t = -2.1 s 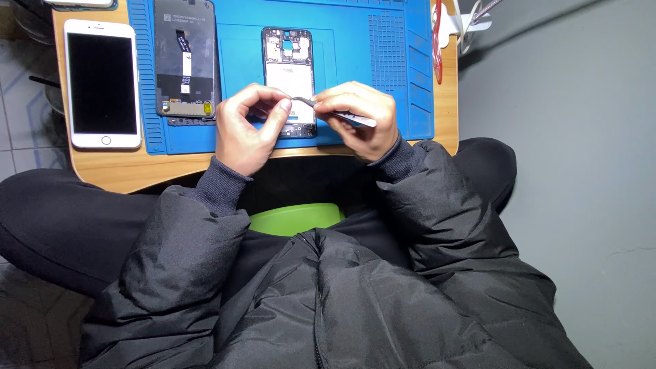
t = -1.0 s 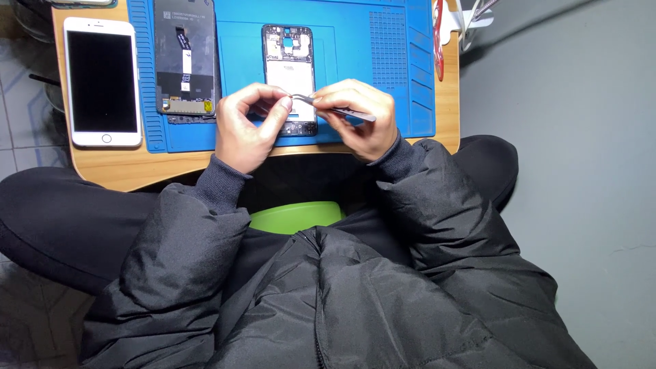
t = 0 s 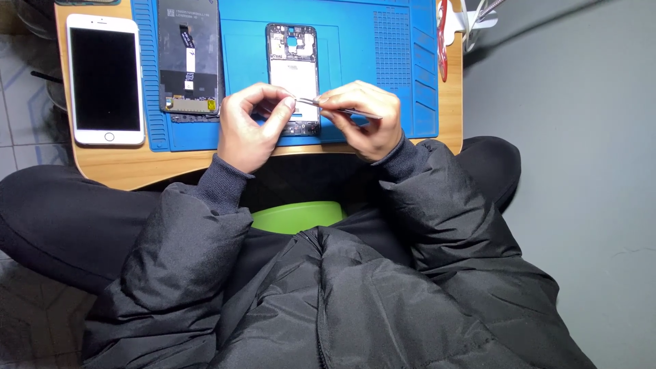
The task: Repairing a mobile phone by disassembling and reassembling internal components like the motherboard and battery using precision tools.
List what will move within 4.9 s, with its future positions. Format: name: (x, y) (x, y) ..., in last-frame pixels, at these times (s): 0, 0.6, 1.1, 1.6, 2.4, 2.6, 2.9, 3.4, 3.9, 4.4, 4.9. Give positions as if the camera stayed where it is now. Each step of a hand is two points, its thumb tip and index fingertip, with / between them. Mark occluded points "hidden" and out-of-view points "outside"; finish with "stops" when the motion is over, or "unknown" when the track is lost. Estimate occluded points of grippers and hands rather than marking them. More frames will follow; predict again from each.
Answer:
metal tweezers: (338, 109) (327, 56) (313, 55) (311, 56) (347, 46) (391, 24) (415, 40) (411, 35) (408, 37) stops
left hand: (293, 100)/(292, 101) (284, 97)/(270, 73) (290, 97)/(270, 70) (288, 98)/(270, 70) (289, 100)/(273, 69) (298, 107)/(280, 76) (299, 107)/(283, 75) (300, 105)/(280, 71) (302, 105)/(281, 67) stops
right hand: (320, 107)/(319, 108) (318, 55)/(314, 53) (300, 55)/(297, 53) (300, 56)/(297, 54) (330, 41)/(325, 36) (381, 25)/(379, 5) (416, 36)/(409, 26) (410, 31)/(412, 12) (395, 25)/(397, 7) outside outside

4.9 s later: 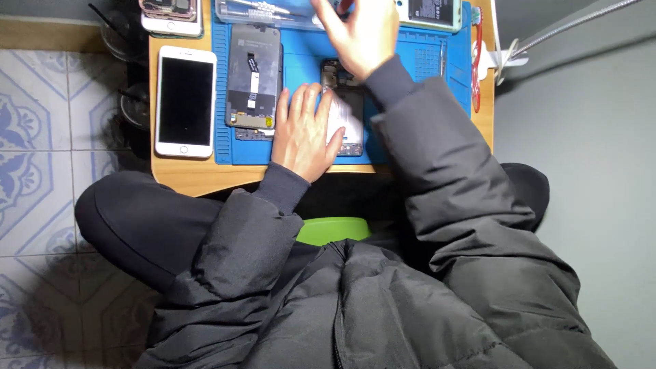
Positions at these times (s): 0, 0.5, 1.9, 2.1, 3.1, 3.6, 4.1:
blue precision screwdriver: hidden (476, 90) (534, 164) (535, 166) (420, 79) (420, 87) (408, 77)
left hand: (343, 129)/(328, 93) (339, 133)/(329, 100) (146, 182)/(159, 179) (135, 183)/(153, 177) (395, 318)/(422, 281) (369, 287)/(376, 267) (347, 125)/(335, 107)
right hand: outside/(342, 11) (468, 90)/(477, 80) (532, 160)/(527, 155) (534, 164)/(528, 159) (410, 76)/(416, 69) (409, 86)/(422, 82) (402, 88)/(412, 67)

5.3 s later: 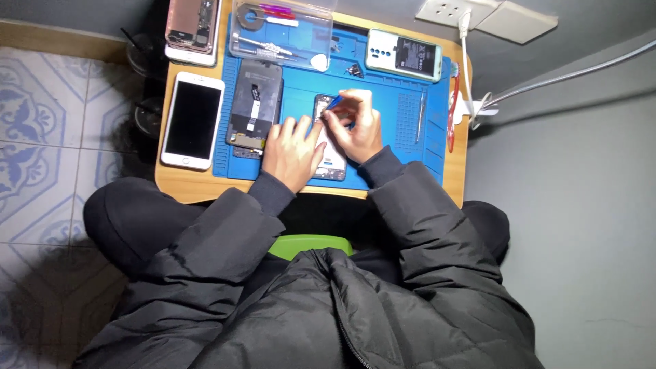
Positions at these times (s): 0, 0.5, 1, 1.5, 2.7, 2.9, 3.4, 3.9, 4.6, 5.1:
right hand: (327, 112)/(341, 94) (327, 113)/(342, 93) (330, 113)/(345, 91) (328, 113)/(344, 91) (321, 102)/(321, 99) (321, 106)/(326, 102) (321, 101)/(322, 97) (323, 101)/(327, 95) (324, 104)/(324, 96) (326, 100)/(330, 93)

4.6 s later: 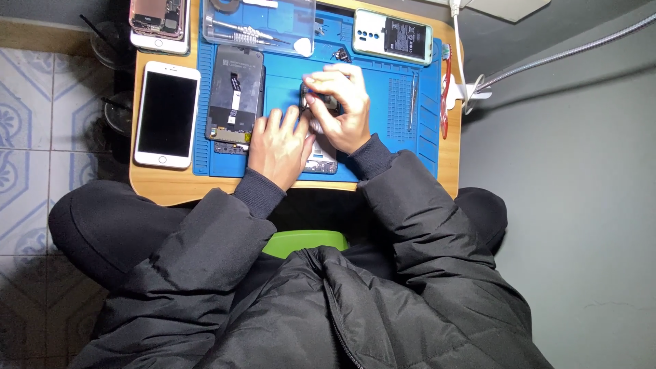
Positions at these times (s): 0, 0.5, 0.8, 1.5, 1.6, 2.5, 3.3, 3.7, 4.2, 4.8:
blue precision screwdriver: (309, 90) (310, 90) (312, 97) (331, 75) (348, 56) (254, 25) stops
phone display panel with flex cable: (235, 94) (235, 94) (235, 94) (235, 94) (235, 94) (235, 94) (238, 96) (318, 115) (328, 127) (325, 108)
left hand: (314, 136)/(304, 123) (314, 135)/(304, 122) (313, 136)/(303, 121) (313, 138)/(305, 112) (311, 134)/(306, 103) (260, 104)/(223, 85) (250, 114)/(216, 75) (322, 150)/(299, 100) (305, 120)/(313, 125) (305, 124)/(293, 89)
right hand: (308, 94)/(307, 85) (310, 90)/(313, 81) (306, 94)/(318, 93) (335, 76)/(331, 70) (346, 61)/(353, 56) (274, 38)/(272, 26) (295, 164)/(322, 112) (330, 134)/(317, 147) (347, 124)/(343, 140) (332, 136)/(329, 145)

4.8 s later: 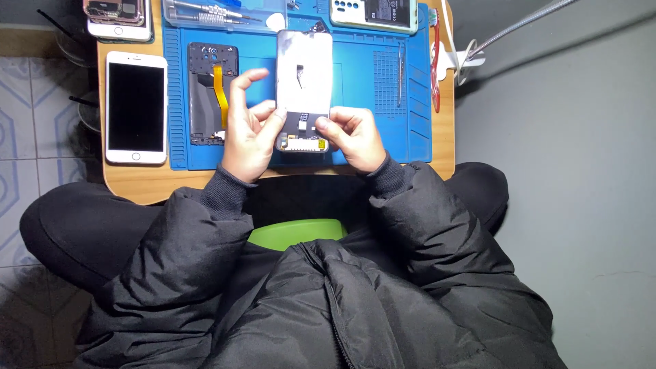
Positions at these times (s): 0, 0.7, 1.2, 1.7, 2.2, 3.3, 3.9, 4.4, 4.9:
phone display panel with flex cable: (304, 91) (297, 89) (244, 61) (237, 64) (244, 68) (262, 83) (295, 97) (299, 103) (300, 105)
phone chassis with motherboard: (295, 113) (295, 113) (295, 113) (300, 116) (320, 137) (343, 96) (341, 106) (349, 102) (346, 104)
left hand: (285, 110)/(268, 73) (311, 139)/(309, 119) (258, 96)/(275, 91) (259, 102)/(268, 85) (259, 96)/(268, 85) (269, 111)/(286, 104) (309, 137)/(310, 121) (308, 138)/(312, 126) (307, 136)/(311, 128)
right hand: (315, 121)/(313, 131) (319, 112)/(312, 127) (304, 98)/(324, 66) (277, 113)/(301, 62) (315, 116)/(333, 102) (346, 102)/(352, 97) (349, 109)/(352, 82) (361, 99)/(364, 72) (355, 99)/(354, 73)

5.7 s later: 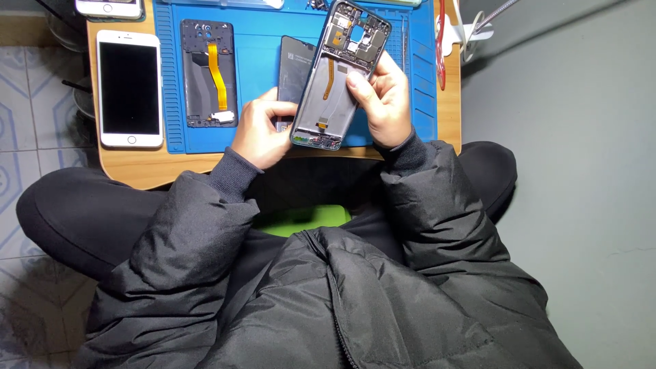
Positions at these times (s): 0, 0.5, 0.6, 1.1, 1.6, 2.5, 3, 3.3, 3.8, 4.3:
phone display panel with flex cable: (298, 86) (299, 81) (300, 81) (306, 77) (302, 87) (323, 92) (328, 101) (329, 109) (321, 113) (339, 79)
phone chassis with motherboard: (340, 76) (335, 77) (334, 76) (340, 75) (334, 85) (324, 90) (328, 99) (329, 107) (321, 111) (337, 76)
left hand: (309, 122)/(315, 106) (318, 129)/(322, 109) (313, 129)/(324, 111) (309, 116)/(315, 89) (298, 96)/(310, 80) (311, 113)/(294, 56) (312, 116)/(307, 78) (312, 120)/(318, 94) (311, 112)/(319, 98) (308, 124)/(318, 86)
right hand: (349, 74)/(348, 47) (345, 75)/(342, 46) (344, 74)/(341, 46) (350, 73)/(345, 59) (343, 81)/(339, 62) (334, 84)/(348, 36) (363, 56)/(355, 80) (362, 58)/(357, 76) (352, 66)/(344, 55) (386, 49)/(379, 41)

